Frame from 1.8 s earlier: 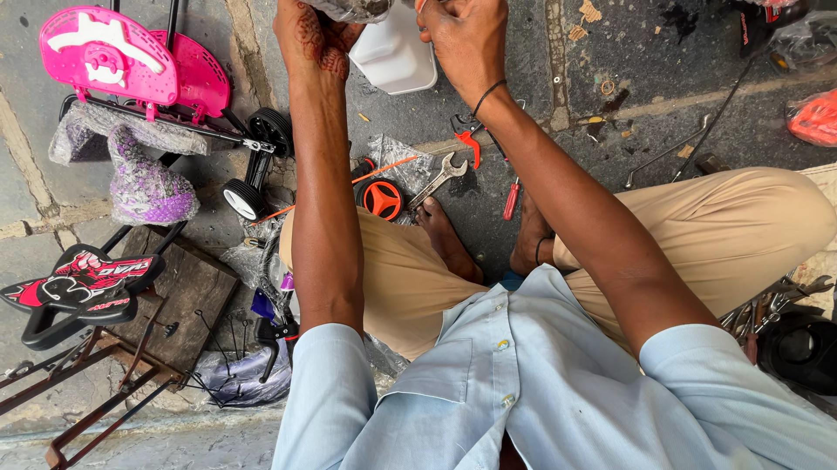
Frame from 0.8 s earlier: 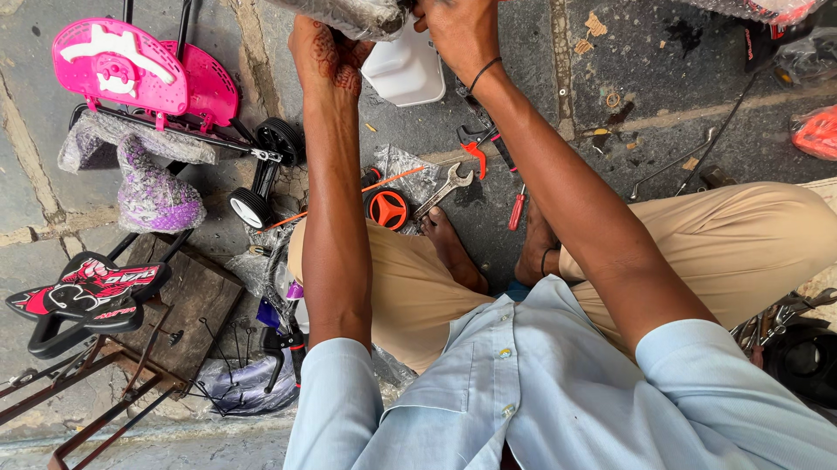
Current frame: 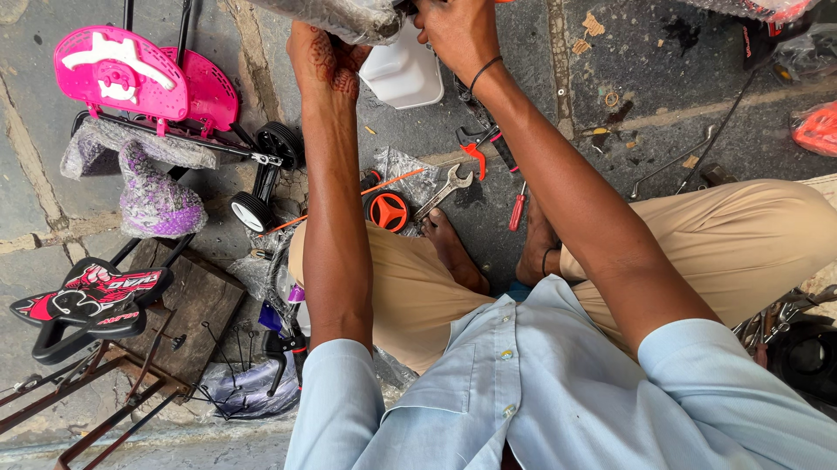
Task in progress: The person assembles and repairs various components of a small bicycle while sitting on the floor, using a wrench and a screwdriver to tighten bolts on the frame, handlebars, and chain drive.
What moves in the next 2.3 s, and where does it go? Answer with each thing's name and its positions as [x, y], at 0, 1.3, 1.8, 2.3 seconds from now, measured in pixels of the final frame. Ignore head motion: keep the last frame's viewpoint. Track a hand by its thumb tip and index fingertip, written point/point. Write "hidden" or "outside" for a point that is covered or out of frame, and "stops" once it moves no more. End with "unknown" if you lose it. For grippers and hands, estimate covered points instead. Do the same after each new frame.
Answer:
right hand: outside/[416, 3] outside/[418, 14] [420, 19]/[424, 35] [426, 15]/[424, 23]

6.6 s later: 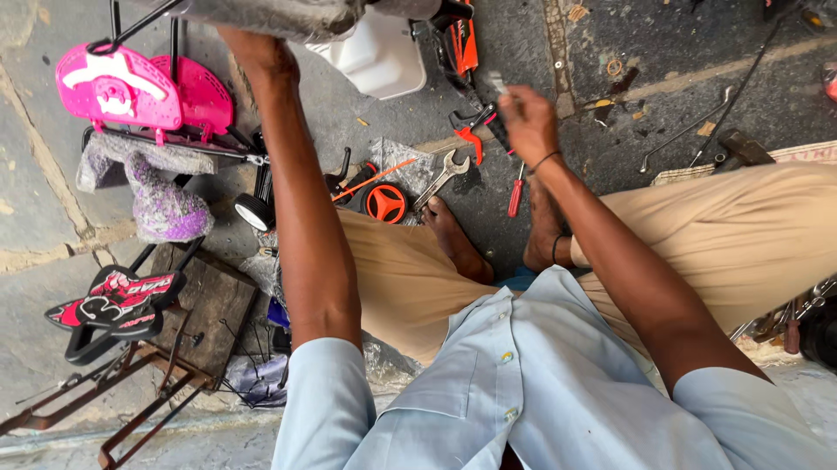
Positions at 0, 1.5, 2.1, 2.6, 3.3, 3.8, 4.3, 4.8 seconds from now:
small silver wrench: [500, 87] [369, 23] [381, 22] [374, 28] [382, 18] [375, 27] [379, 27] [374, 19]
small bicycle frame with plastic-wrapped fork: hidden [289, 18] [291, 22] [298, 26] [296, 28] [298, 34] [300, 28] [293, 27]
right hand: [506, 98]/[509, 96] [374, 30]/[360, 35] [388, 31]/[373, 30] [379, 29]/[363, 34] [392, 36]/[383, 38] [385, 37]/[371, 40] [386, 37]/[372, 42] [382, 29]/[367, 35]

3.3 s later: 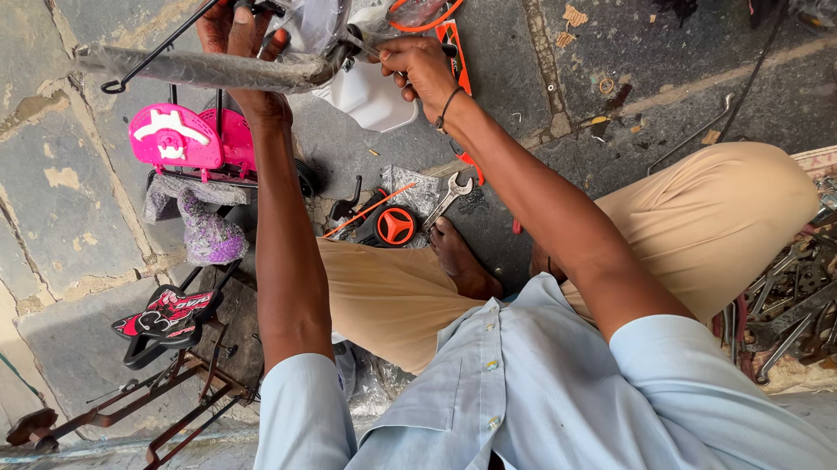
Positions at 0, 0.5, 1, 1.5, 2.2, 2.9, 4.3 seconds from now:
small silver wrench: [371, 51] [366, 60] [369, 59] [364, 53] [341, 75] [356, 72] [331, 49]
small bicycle frame with plastic-wrapped fork: [294, 68] [296, 73] [297, 68] [293, 67] [296, 73] [293, 69] [282, 52]
right hand: [382, 66]/[374, 69] [375, 67]/[365, 71] [376, 67]/[364, 72] [372, 61]/[360, 67] [359, 72]/[348, 75] [363, 70]/[349, 80] [346, 64]/[332, 72]

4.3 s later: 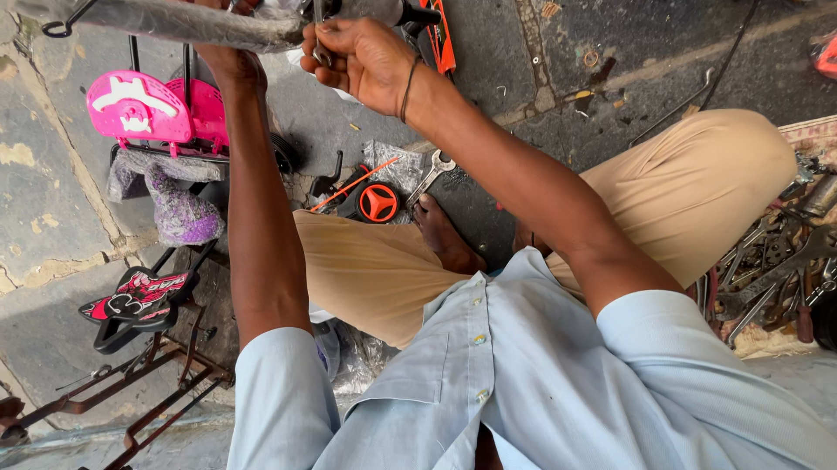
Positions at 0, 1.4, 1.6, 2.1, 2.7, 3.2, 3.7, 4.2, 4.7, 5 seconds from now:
small silver wrench: [318, 26] [345, 25] [322, 28] [334, 39] [328, 36] [334, 17] [337, 21] [338, 14] [334, 17] [341, 28]
left hand: outside [223, 1]/outside [223, 4]/outside [222, 14]/outside [223, 12]/outside [221, 16]/[215, 2] [228, 16]/[222, 7] [230, 16]/[224, 11] [225, 12]/[216, 7] [227, 10]/[226, 10]
right hand: [333, 43]/[319, 50] [349, 37]/[348, 57] [326, 37]/[323, 65] [337, 41]/[348, 78] [324, 39]/[337, 76] [342, 15]/[365, 63] [349, 17]/[379, 59] [352, 9]/[379, 60] [349, 20]/[371, 67] [347, 31]/[368, 71]

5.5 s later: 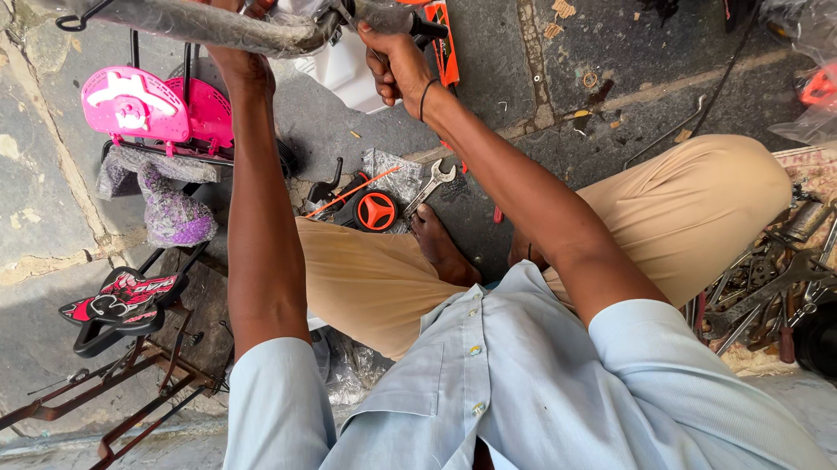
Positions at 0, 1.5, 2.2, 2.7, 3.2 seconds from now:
small silver wrench: [351, 18] [343, 39] [346, 40] [375, 2] [349, 29]
right hand: [364, 23]/[389, 71] [355, 46]/[362, 84] [358, 54]/[378, 92] [363, 39]/[359, 78] [356, 44]/[370, 86]

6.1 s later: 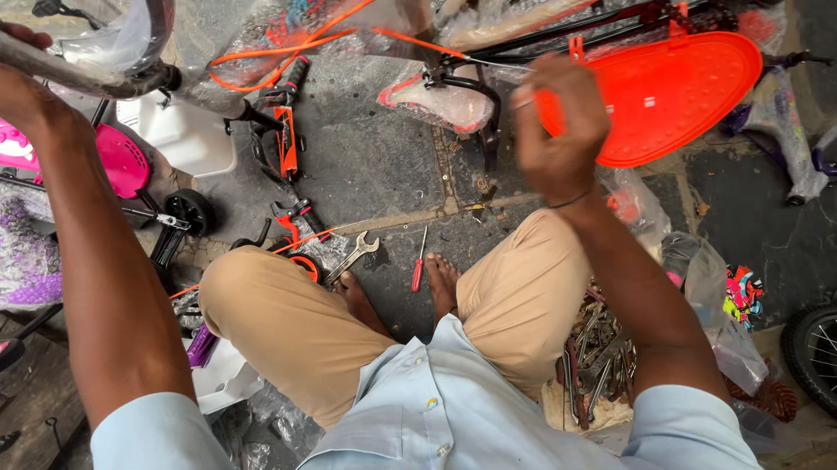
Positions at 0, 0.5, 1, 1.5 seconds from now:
small bicycle frame with plastic-wrapped fork: [379, 46] [450, 37] [449, 48] [384, 33]
right hand: [527, 98]/[533, 96] outside [609, 73]/[597, 72] [642, 61]/[643, 49]

